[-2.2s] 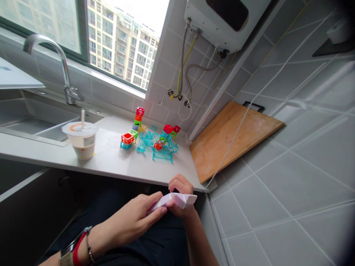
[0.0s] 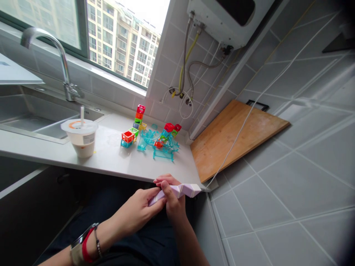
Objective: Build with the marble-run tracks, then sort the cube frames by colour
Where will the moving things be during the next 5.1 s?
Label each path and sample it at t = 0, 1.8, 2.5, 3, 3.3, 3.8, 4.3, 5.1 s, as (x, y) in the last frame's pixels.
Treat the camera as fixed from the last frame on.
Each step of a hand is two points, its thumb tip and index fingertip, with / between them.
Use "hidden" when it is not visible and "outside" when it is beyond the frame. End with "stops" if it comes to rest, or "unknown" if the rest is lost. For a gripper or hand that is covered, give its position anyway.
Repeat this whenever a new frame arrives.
lilac and white snake twist puzzle: (154, 199) (154, 220) (158, 202) (162, 206) (149, 206) (157, 216) (158, 196) (161, 203)
left hand: (167, 197)/(164, 205) (166, 208)/(155, 226) (167, 206)/(168, 205) (167, 213)/(159, 216) (164, 210)/(159, 207) (166, 211)/(154, 226) (163, 197)/(162, 203) (164, 211)/(162, 207)
right hand: (164, 182)/(157, 183) (171, 201)/(155, 220) (164, 189)/(157, 192) (173, 192)/(171, 206) (167, 183)/(165, 200) (179, 207)/(164, 214) (162, 186)/(155, 190) (171, 183)/(149, 191)

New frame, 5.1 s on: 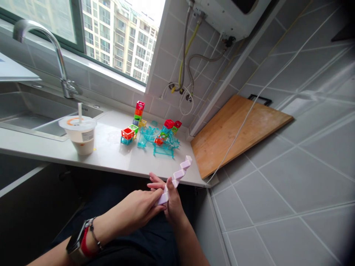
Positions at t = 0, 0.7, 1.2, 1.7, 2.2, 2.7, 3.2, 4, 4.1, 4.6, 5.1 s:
lilac and white snake twist puzzle: (162, 199) (165, 206) (168, 194) (173, 192) (165, 197) (163, 201) (167, 201) (177, 198) (179, 196) (166, 196) (175, 203)
left hand: (164, 207)/(163, 203) (168, 203)/(158, 228) (163, 198)/(162, 204) (169, 198)/(164, 210) (165, 203)/(161, 207) (167, 201)/(166, 215) (170, 202)/(163, 213) (170, 205)/(165, 217) (170, 203)/(164, 217) (165, 207)/(166, 198) (167, 209)/(169, 224)
right hand: (171, 179)/(150, 187) (171, 202)/(142, 207) (156, 192)/(149, 179) (167, 185)/(157, 188) (171, 183)/(168, 198) (174, 194)/(153, 185) (168, 191)/(160, 202) (167, 199)/(165, 206) (168, 192)/(169, 204) (172, 176)/(170, 193) (179, 201)/(173, 214)

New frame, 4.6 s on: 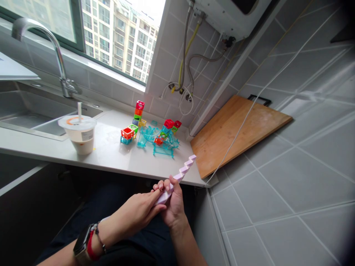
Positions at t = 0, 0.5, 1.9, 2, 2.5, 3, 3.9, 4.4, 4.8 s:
lilac and white snake twist puzzle: (165, 196) (175, 203) (175, 189) (173, 189) (179, 190) (187, 192) (180, 190) (193, 190) (195, 191)
left hand: (164, 206)/(166, 198) (167, 209)/(169, 224) (165, 205)/(167, 196) (164, 206)/(165, 193) (168, 210)/(163, 214) (166, 198)/(163, 205) (170, 203)/(155, 220) (168, 198)/(163, 206) (168, 203)/(161, 212)
right hand: (172, 176)/(170, 193) (179, 200)/(173, 214) (165, 183)/(163, 196) (165, 181)/(165, 194) (173, 192)/(169, 197) (161, 185)/(157, 194) (174, 187)/(169, 195) (169, 185)/(162, 192) (185, 181)/(174, 189)

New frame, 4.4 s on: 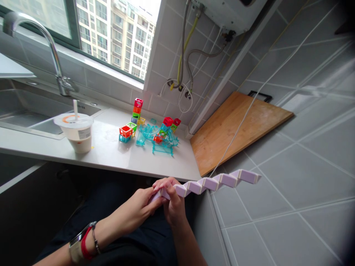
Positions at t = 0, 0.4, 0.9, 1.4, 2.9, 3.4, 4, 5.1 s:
lilac and white snake twist puzzle: (192, 188) (194, 189) (200, 190) (186, 184) (202, 192) (204, 200) (189, 176) (190, 179)
left hand: (167, 196)/(162, 204) (167, 201)/(160, 210) (165, 208)/(156, 213) (167, 212)/(163, 209) (166, 199)/(168, 190) (163, 198)/(154, 202) (164, 211)/(157, 206) (164, 201)/(167, 195)
right hand: (167, 183)/(161, 190) (183, 179)/(172, 187) (173, 182)/(168, 195) (182, 190)/(167, 192) (191, 185)/(172, 188) (177, 183)/(171, 189) (176, 177)/(170, 190) (173, 178)/(167, 190)

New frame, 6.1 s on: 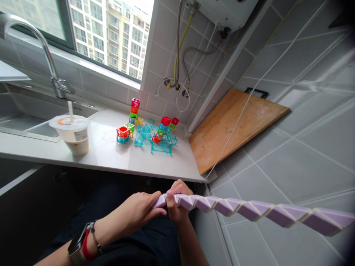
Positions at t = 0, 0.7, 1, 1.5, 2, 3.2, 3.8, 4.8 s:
lilac and white snake twist puzzle: (217, 205) (187, 167) (182, 173) (194, 174) (210, 201) (218, 202) (192, 165) (155, 178)
left hand: (166, 212)/(156, 209) (167, 219)/(165, 207) (166, 207)/(161, 208) (165, 199)/(160, 202) (161, 197)/(157, 202) (159, 196)/(165, 195) (156, 201)/(160, 198) (146, 206)/(146, 199)
right hand: (167, 193)/(169, 200) (163, 193)/(166, 197) (164, 185)/(161, 190) (164, 179)/(164, 186) (156, 192)/(158, 190) (167, 182)/(171, 197) (163, 178)/(165, 190) (160, 166)/(159, 171)

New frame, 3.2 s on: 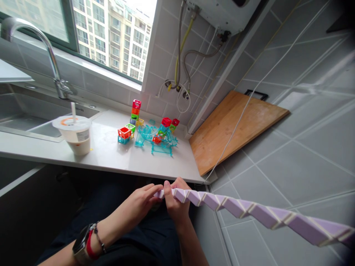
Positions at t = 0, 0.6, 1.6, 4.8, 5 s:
lilac and white snake twist puzzle: (217, 202) (192, 166) (153, 179) (120, 121) (120, 122)
left hand: (160, 196)/(165, 196) (156, 201)/(160, 198) (147, 207)/(146, 199) (123, 126)/(119, 123) (127, 134)/(123, 130)
right hand: (168, 182)/(171, 198) (163, 179)/(166, 190) (161, 167)/(160, 172) (181, 160)/(178, 163) (181, 160)/(179, 164)

